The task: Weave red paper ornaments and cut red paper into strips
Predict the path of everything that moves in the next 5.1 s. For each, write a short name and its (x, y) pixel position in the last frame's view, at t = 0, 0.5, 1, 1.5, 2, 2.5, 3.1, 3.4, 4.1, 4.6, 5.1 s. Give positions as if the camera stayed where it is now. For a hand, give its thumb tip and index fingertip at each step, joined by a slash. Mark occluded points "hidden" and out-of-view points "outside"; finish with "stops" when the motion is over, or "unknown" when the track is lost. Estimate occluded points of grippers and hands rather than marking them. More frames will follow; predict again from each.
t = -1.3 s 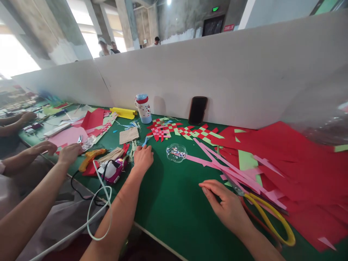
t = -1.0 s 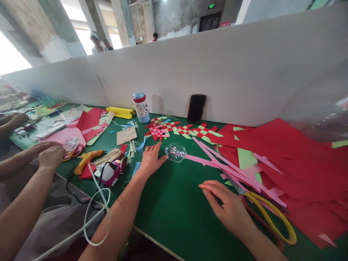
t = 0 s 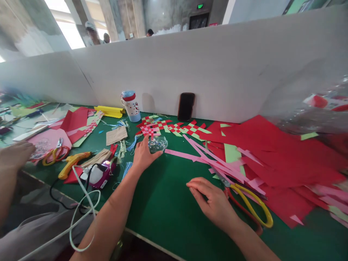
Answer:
clear tray of rhinestones: (158, 144) (141, 144) (135, 145) (145, 146) (145, 146) (145, 146) (145, 146) (142, 145) (138, 145) stops
left hand: (160, 152)/(149, 135) (143, 151)/(133, 137) (155, 149)/(155, 151) (178, 142)/(176, 140) (184, 141)/(181, 136) (182, 140)/(179, 136) (143, 140)/(145, 141) (146, 148)/(139, 136) (169, 143)/(168, 143) (168, 143)/(165, 139) (168, 143)/(166, 138)

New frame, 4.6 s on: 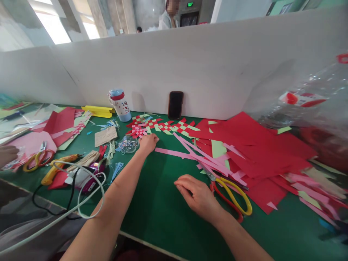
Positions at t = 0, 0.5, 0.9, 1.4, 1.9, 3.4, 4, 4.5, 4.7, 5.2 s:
clear tray of rhinestones: (128, 145) (128, 145) (128, 144) (129, 143) (130, 142) (160, 136) stops
scissors with yellow and red handles: (227, 193) (227, 193) (227, 193) (227, 193) (227, 193) (219, 190) (272, 212) (291, 221) (289, 222) (302, 243)
long pink paper strip: (177, 154) (177, 154) (177, 154) (177, 154) (177, 154) (177, 154) (177, 154) (177, 154) (177, 154) (181, 160)
left hand: (158, 141)/(155, 138) (159, 141)/(156, 137) (135, 139)/(137, 141) (134, 150)/(124, 138) (136, 146)/(123, 135) (160, 158)/(162, 147) (164, 163)/(169, 155) (163, 162)/(167, 156) (162, 161)/(168, 156) (162, 161)/(164, 160)
right hand: (179, 185)/(173, 186) (179, 186)/(173, 187) (179, 186)/(173, 187) (179, 185)/(174, 186) (179, 186)/(174, 187) (220, 196)/(213, 181) (278, 219)/(288, 208) (301, 229)/(310, 223) (294, 219)/(293, 207) (234, 168)/(227, 159)

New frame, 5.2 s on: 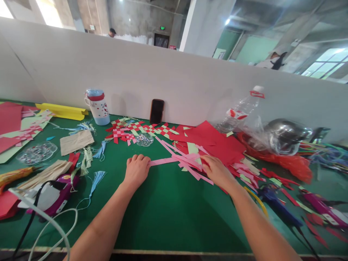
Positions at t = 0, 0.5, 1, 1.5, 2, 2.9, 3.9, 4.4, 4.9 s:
folded red paper strip: hidden hidden hidden hidden hidden (178, 217) (176, 231) (179, 231) (179, 231)
left hand: (148, 163)/(149, 163) (148, 163)/(149, 163) (149, 163)/(149, 164) (152, 163)/(154, 161) (158, 162)/(156, 147) (160, 250)/(164, 227) (145, 240)/(149, 237) (145, 227)/(141, 235) (141, 223)/(144, 221)
right hand: (205, 163)/(199, 157) (202, 154)/(202, 148) (189, 142)/(190, 137) (189, 143)/(190, 139) (215, 147)/(209, 139) (194, 228)/(188, 207) (208, 239)/(202, 234) (212, 236)/(215, 241) (212, 233)/(216, 240)

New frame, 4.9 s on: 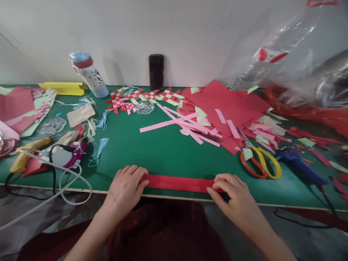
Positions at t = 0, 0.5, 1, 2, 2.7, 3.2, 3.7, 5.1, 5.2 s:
folded red paper strip: (177, 183) (176, 182) (179, 183) (180, 182) (177, 182) (178, 182) (179, 182) (165, 166) (165, 166)
left hand: (143, 177)/(146, 176) (178, 212)/(184, 195) (178, 213)/(181, 191) (177, 213)/(182, 190) (141, 199)/(149, 181) (165, 195)/(170, 187) (167, 189)/(169, 186) (151, 170)/(157, 168) (151, 170)/(158, 168)
right hand: (210, 187)/(215, 192) (210, 187)/(214, 191) (219, 188)/(219, 188) (194, 199)/(182, 186) (196, 201)/(182, 188) (196, 201)/(183, 188) (195, 196)/(185, 187) (178, 178)/(171, 165) (184, 175)/(177, 167)

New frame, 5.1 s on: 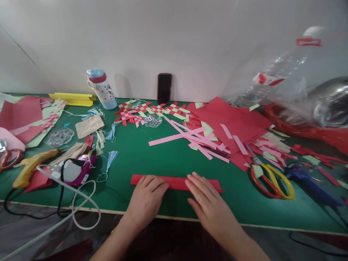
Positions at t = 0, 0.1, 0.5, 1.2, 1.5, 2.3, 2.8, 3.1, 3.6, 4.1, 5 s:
folded red paper strip: (177, 183) (177, 184) (182, 187) (185, 193) stops
left hand: (163, 188)/(169, 186) (163, 188)/(170, 185) (173, 191)/(174, 188) (174, 195)/(176, 191) (173, 194)/(176, 191) (146, 186)/(143, 191) (144, 184)/(140, 190) stops
right hand: (191, 197)/(183, 183) (198, 194)/(190, 185) (198, 193)/(193, 190) (207, 198)/(201, 192) (207, 196)/(201, 191) (218, 200)/(218, 200) (226, 204)/(227, 202) (230, 203)/(230, 206) (228, 203)/(227, 201) (225, 198)/(227, 202) (224, 198)/(230, 204)

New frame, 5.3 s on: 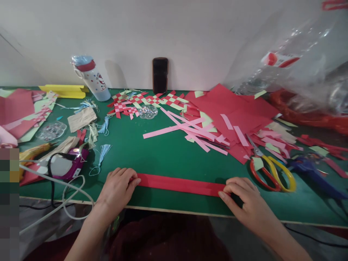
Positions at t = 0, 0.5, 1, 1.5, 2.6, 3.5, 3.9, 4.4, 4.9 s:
folded red paper strip: (179, 185) (179, 185) (182, 186) (182, 185) (179, 184) (180, 181) (180, 182) (180, 182) (188, 156)
left hand: (136, 178)/(134, 182) (134, 177)/(139, 174) (135, 186)/(152, 184) (151, 184)/(151, 184) (163, 188)/(166, 185) (164, 174)/(163, 177) (166, 178)/(164, 179) (163, 179)/(167, 180) (193, 162)/(192, 165)
right hand: (221, 192)/(226, 197) (223, 191)/(225, 193) (225, 192)/(221, 191) (220, 197)/(220, 191) (196, 191)/(190, 188) (195, 179)/(195, 180) (195, 180)/(196, 181) (198, 182)/(199, 183) (199, 144)/(193, 134)

